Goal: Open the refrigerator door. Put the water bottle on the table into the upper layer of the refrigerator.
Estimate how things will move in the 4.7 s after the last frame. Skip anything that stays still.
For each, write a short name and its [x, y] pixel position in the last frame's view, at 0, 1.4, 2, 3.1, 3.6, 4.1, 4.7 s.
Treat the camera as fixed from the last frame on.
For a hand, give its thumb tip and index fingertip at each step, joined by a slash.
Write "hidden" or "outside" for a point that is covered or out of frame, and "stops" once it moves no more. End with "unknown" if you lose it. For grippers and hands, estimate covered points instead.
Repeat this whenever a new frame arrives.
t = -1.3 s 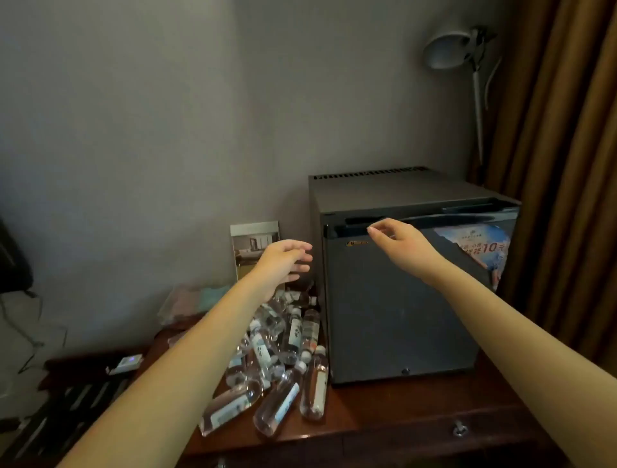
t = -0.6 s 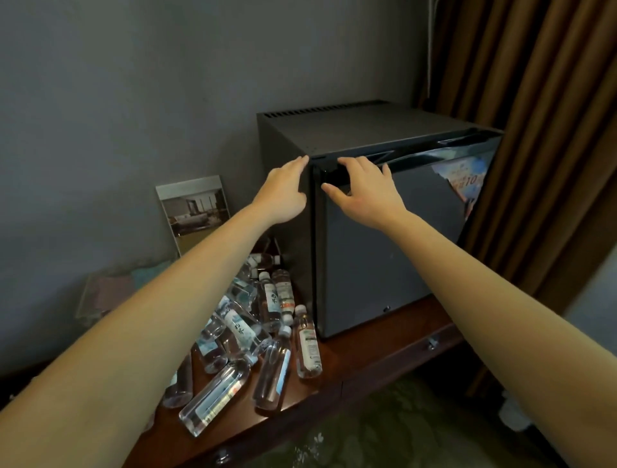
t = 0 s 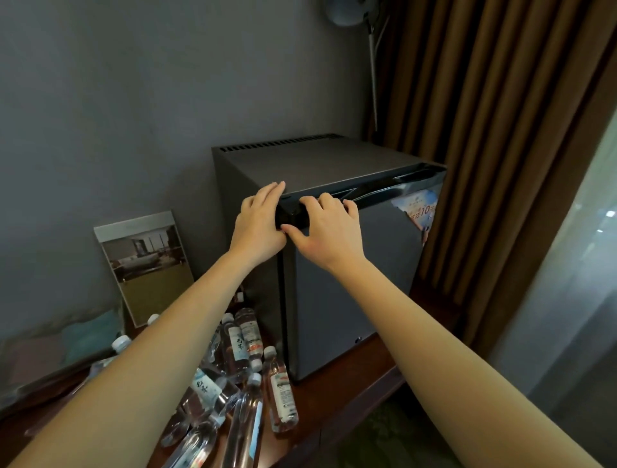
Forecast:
mini fridge door: [357, 270] [435, 326] [502, 312] [422, 316] stops
clear water bottle: [281, 392] [281, 392] [281, 392] [281, 392] [281, 392] [278, 379] [292, 396]
left hand: [279, 227]/[280, 180] [320, 233]/[306, 196] [343, 237]/[325, 202] [269, 380]/[275, 372] [289, 391]/[281, 384] [299, 398]/[267, 385] [309, 405]/[290, 386]
right hand: [285, 222]/[304, 198] [472, 293]/[479, 269] outside [333, 354]/[328, 348] [290, 379]/[289, 381] [281, 386]/[278, 387] [284, 395]/[276, 386]

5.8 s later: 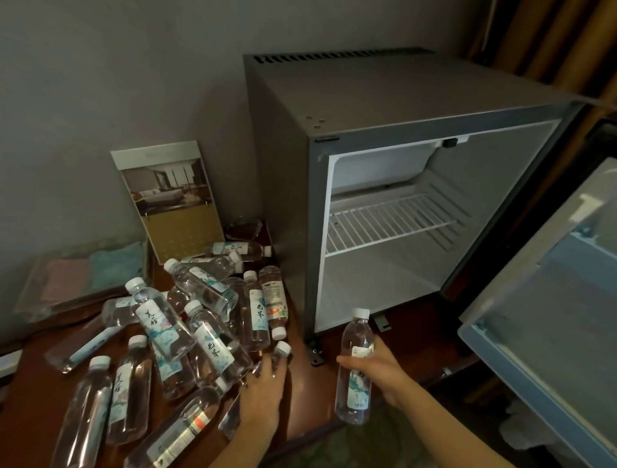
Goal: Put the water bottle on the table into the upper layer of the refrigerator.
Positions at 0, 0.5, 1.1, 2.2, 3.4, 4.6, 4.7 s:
clear water bottle: [356, 369] [374, 342] [423, 246] [433, 177] [438, 171] stops
clear water bottle: [253, 394] [265, 378] [284, 371] [284, 371] [284, 371] [283, 394] [291, 400]
left hand: [269, 391]/[281, 346] [284, 370]/[293, 340] [434, 294]/[424, 258] [432, 196]/[414, 181] [330, 347]/[335, 342] [294, 429]/[283, 396] [300, 436]/[290, 404]
right hand: [336, 364]/[351, 341] [353, 339]/[368, 316] [396, 259]/[416, 231] [434, 188]/[432, 184] [376, 299]/[368, 297] [296, 360]/[294, 368] [302, 356]/[292, 373]

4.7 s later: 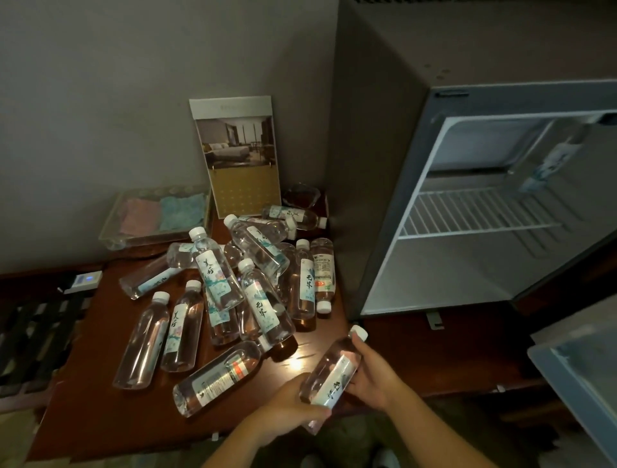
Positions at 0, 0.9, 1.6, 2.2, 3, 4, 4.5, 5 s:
clear water bottle: [333, 376] [556, 233] [554, 163] [529, 156] [528, 158] [521, 160] stops
left hand: [334, 412]/[328, 378] [534, 274]/[511, 238] [526, 199]/[506, 169] [515, 185]/[493, 156] [517, 181]/[486, 160] [301, 336]/[310, 329] [252, 334]/[250, 325] [242, 342]/[247, 332]
right hand: [345, 335]/[332, 348] [562, 184]/[537, 189] [545, 171]/[531, 161] [531, 181]/[519, 162] [531, 177]/[520, 164] [371, 334]/[366, 336] [261, 314]/[276, 303] [255, 327]/[278, 294]

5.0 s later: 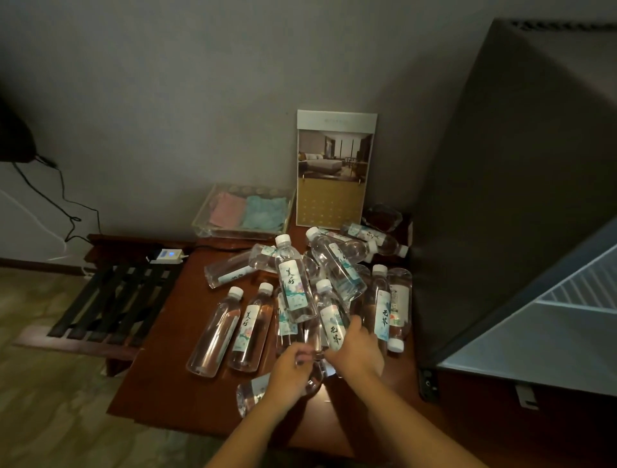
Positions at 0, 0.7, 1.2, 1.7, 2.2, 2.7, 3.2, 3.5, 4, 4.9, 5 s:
clear water bottle: [333, 322] [380, 357] [541, 385] outside outside outside outside outside stops
left hand: [308, 362]/[317, 353] [380, 359]/[375, 348] [540, 424]/[532, 360] outside outside outside outside outside/[607, 246] [555, 340]/[583, 339] [346, 350]/[358, 346] [345, 344]/[356, 343]
right hand: [324, 349]/[351, 320] [362, 382]/[387, 342] [487, 414]/[507, 362] outside outside outside outside outside [585, 310]/[577, 316] [354, 325]/[391, 309] [351, 326]/[391, 308]

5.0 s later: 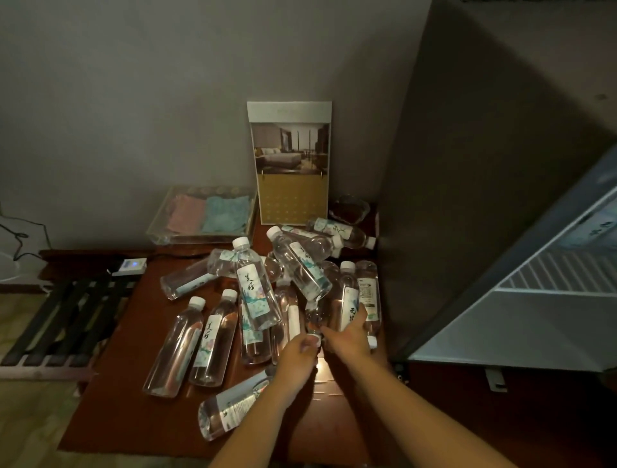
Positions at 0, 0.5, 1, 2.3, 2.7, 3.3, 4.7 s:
clear water bottle: [345, 301] [350, 317] [340, 310] outside [615, 253] [573, 220] [574, 216]
left hand: [312, 347]/[322, 345] [338, 320]/[338, 324] [357, 324]/[338, 305] outside outside/[611, 221] [591, 235]/[559, 185] [491, 372]/[510, 366]
right hand: [319, 327]/[360, 303] [329, 350]/[351, 323] [326, 360]/[350, 313] outside outside [577, 261]/[571, 220] [521, 337]/[499, 323]

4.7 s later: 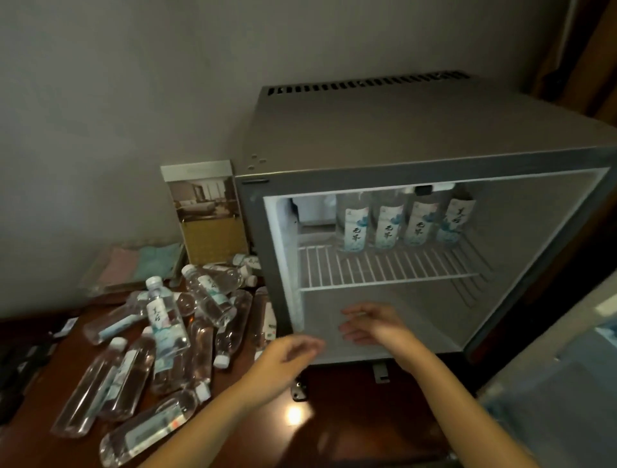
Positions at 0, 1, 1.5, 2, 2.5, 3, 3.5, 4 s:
clear water bottle: [166, 318] [163, 314] [165, 317] [165, 333] [240, 358] [322, 359] [338, 245] [329, 231]
left hand: [315, 351]/[328, 343] [148, 333]/[152, 330] [157, 322]/[166, 321] [161, 331]/[159, 323] [244, 377]/[235, 342] [334, 384]/[317, 335] [361, 261]/[324, 226] [346, 242]/[314, 218]
right hand: [349, 322]/[341, 315] [160, 330]/[177, 312] [154, 341]/[176, 313] [160, 359]/[177, 331] [231, 398]/[237, 342] [315, 400]/[316, 340] [332, 280]/[336, 233] [332, 258]/[326, 225]

